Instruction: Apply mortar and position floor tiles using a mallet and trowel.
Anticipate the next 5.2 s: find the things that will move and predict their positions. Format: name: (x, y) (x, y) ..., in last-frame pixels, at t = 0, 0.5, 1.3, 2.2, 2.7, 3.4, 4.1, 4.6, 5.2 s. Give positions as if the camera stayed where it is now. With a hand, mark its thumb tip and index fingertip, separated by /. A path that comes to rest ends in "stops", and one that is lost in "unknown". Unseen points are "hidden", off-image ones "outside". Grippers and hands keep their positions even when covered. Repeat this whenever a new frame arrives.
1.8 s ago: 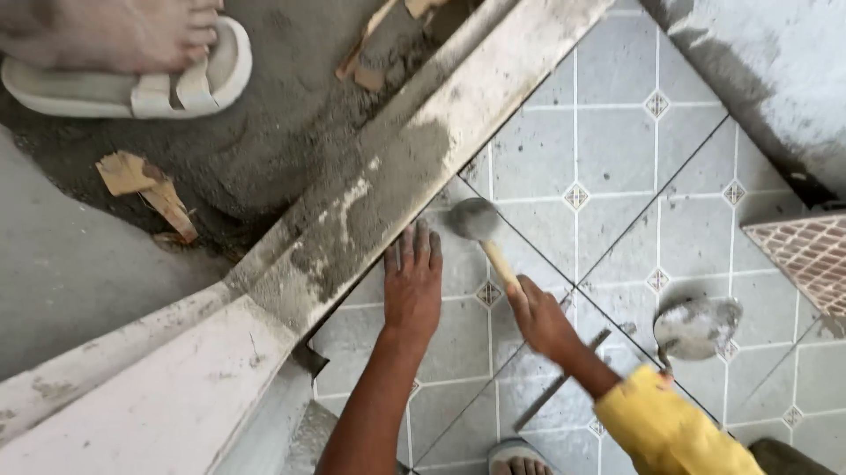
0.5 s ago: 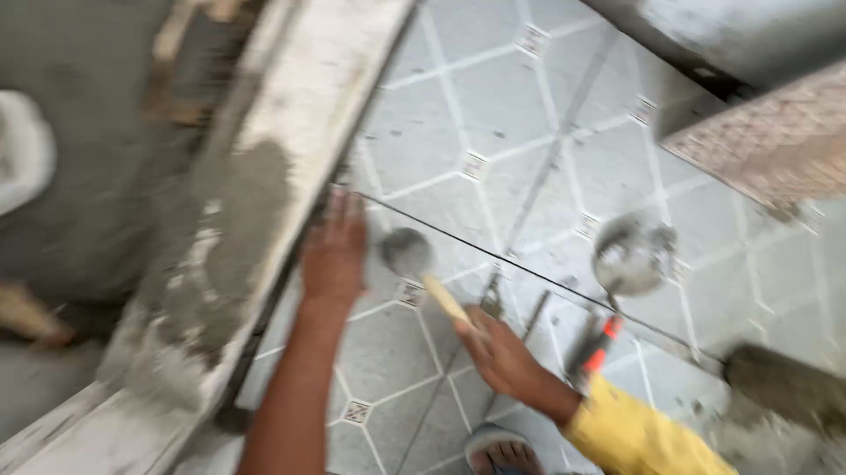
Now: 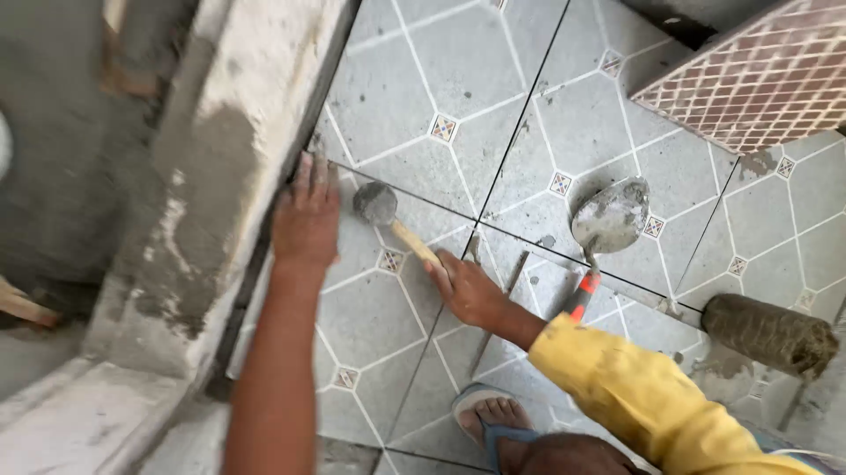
rubber mallet with wooden handle: (403, 234) (427, 246) (506, 264) (485, 221) (482, 220) (306, 245) (276, 284) (281, 326) (338, 410)
left hand: (326, 260)/(332, 173) (343, 235)/(355, 189) (461, 281)/(444, 218) (451, 282)/(432, 217) (364, 207)/(311, 160) (369, 328)/(320, 266) (318, 360)/(235, 319) (319, 346)/(249, 312) outside
right hand: (427, 265)/(436, 267) (446, 274)/(450, 270) (532, 302)/(518, 318) (512, 247)/(517, 274) (506, 252)/(500, 274) (358, 265)/(364, 241) (324, 288)/(340, 266) (342, 325)/(340, 298) (390, 380)/(389, 347)

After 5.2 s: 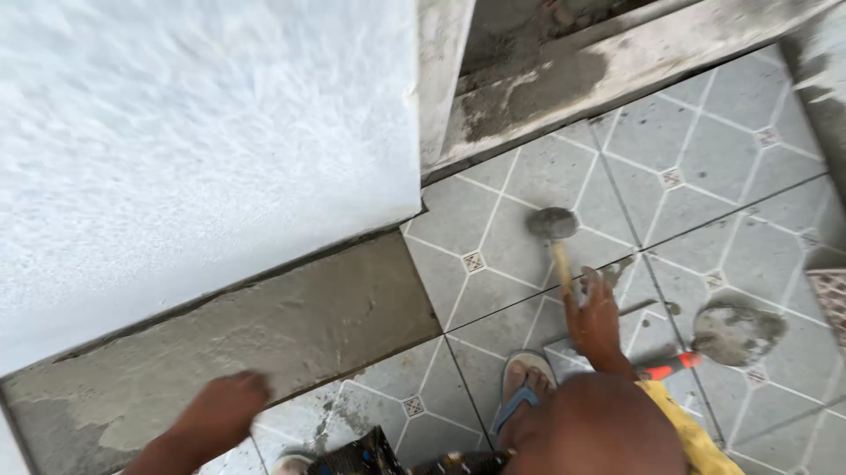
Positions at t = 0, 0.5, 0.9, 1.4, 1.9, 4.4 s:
rubber mallet with wooden handle: (560, 257) (565, 167) stops
grey patterned cut tile: hidden hidden hidden hidden outside (180, 337)
right hand: (565, 289)/(583, 268) (616, 295)/(636, 274) (730, 309)/(748, 297) (617, 255)/(618, 241) (502, 226)/(503, 223) (343, 253)/(349, 248)

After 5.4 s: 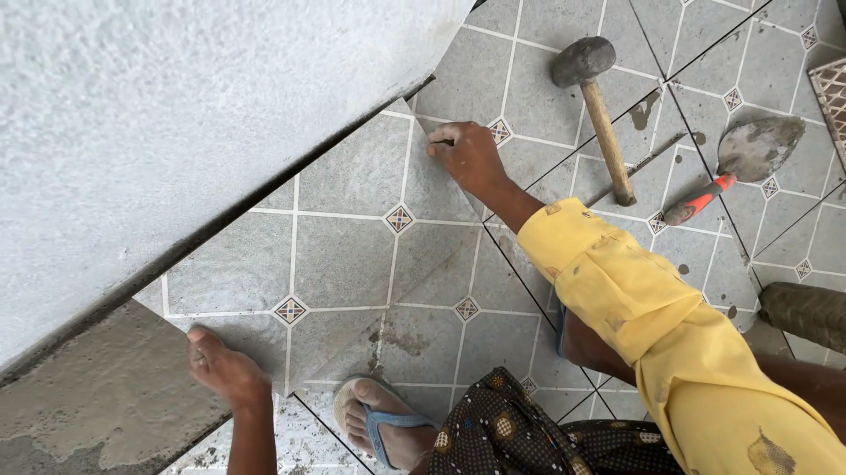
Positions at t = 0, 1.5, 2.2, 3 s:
grey patterned cut tile: (324, 251) (313, 253) (325, 258) (285, 333)
left hand: (190, 333)/(220, 354) (200, 307)/(222, 314) (240, 312)/(234, 312) (199, 370)/(189, 372)
right hand: (430, 148)/(430, 140) (437, 148)/(438, 142) (434, 150)/(434, 144) (415, 185)/(413, 175)

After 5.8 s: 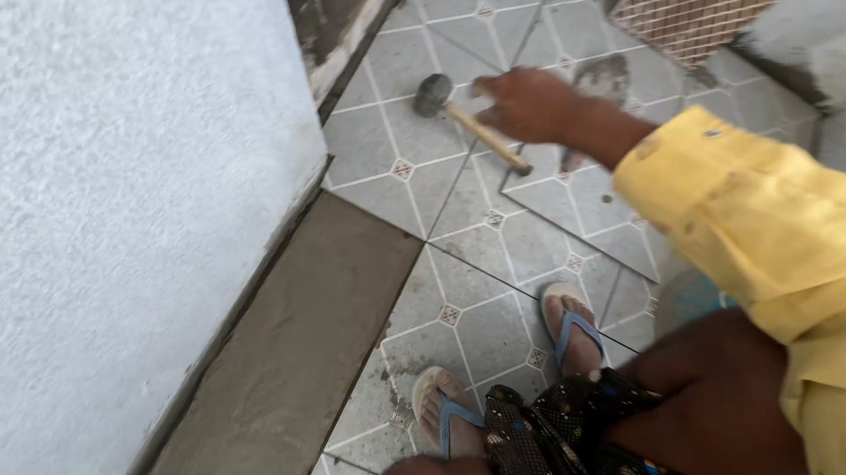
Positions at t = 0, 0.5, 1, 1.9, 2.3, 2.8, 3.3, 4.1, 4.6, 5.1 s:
grey patterned cut tile with mortar spots: (595, 205) (595, 205) (595, 205) (635, 216) (642, 256) (360, 283) (277, 292) (295, 290) (296, 297) (297, 298)
right hand: (479, 126)/(475, 101) (505, 82)/(502, 64) (661, 206)/(669, 205) (746, 239)/(749, 239) (703, 204)/(706, 196) (434, 179)/(441, 181) (347, 188)/(347, 182) (355, 193)/(357, 186) stops

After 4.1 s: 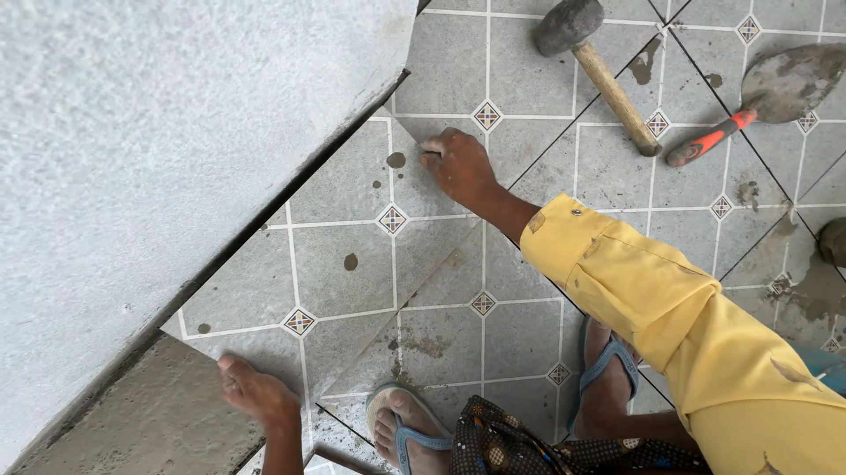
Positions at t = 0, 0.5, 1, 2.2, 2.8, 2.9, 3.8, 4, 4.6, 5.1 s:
rubber mallet with wooden handle: (599, 73) (599, 73) (599, 73) (599, 73) (599, 73) (599, 73) (599, 73) (591, 50) (423, 202) (396, 233)
left hand: (216, 362)/(226, 354) (229, 363)/(248, 355) (227, 359)/(258, 363) (285, 345)/(232, 351) (333, 360)/(253, 329) (332, 360)/(255, 329) (335, 359)/(264, 330) (364, 316)/(310, 278) (390, 298)/(349, 254) (389, 299)/(351, 256)
right hand: (422, 158)/(425, 147) (420, 161)/(422, 152) (417, 161)/(422, 153) (415, 176)/(417, 151) (409, 173)/(409, 146) (414, 171)/(413, 142) (461, 146)/(490, 106) (584, 97)/(623, 56) (462, 226)/(465, 206) (432, 253)/(430, 224)

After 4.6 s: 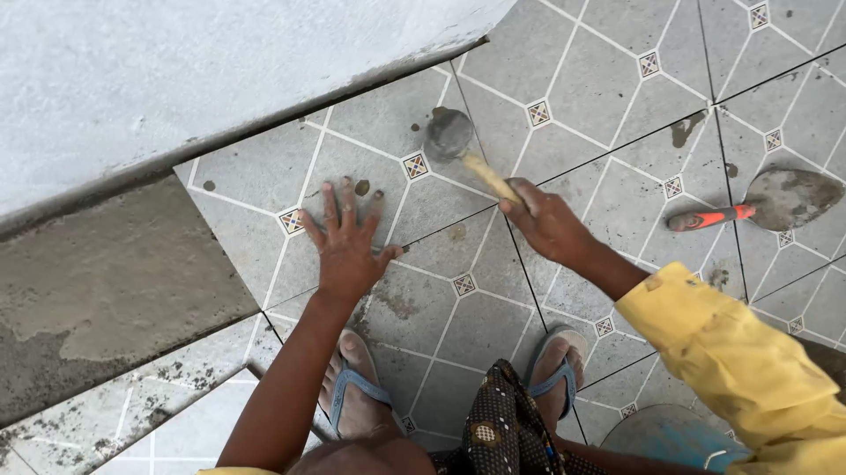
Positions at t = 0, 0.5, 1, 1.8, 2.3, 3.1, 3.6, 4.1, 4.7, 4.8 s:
rubber mallet with wooden handle: (480, 169) (442, 188) (452, 186) (453, 186) (450, 193) (448, 183) (457, 168) (443, 177) (438, 195) (425, 194)
grey patterned cut tile with mortar spots: (341, 182) (344, 179) (362, 178) (359, 180) (361, 182) (363, 172) (365, 174) (367, 176) (361, 186) (352, 188)
left hand: (403, 252)/(381, 196) (401, 253)/(381, 198) (381, 265)/(365, 225) (360, 270)/(355, 238) (397, 257)/(380, 215) (431, 230)/(415, 197) (426, 235)/(400, 195) (426, 236)/(404, 195) (305, 303)/(266, 281) (300, 309)/(263, 291)
right hand: (505, 205)/(507, 192) (467, 220)/(467, 197) (459, 227)/(463, 215) (463, 228)/(464, 206) (461, 233)/(464, 209) (464, 227)/(468, 210) (475, 215)/(476, 185) (468, 219)/(470, 191) (468, 228)/(471, 199) (457, 230)/(459, 198)

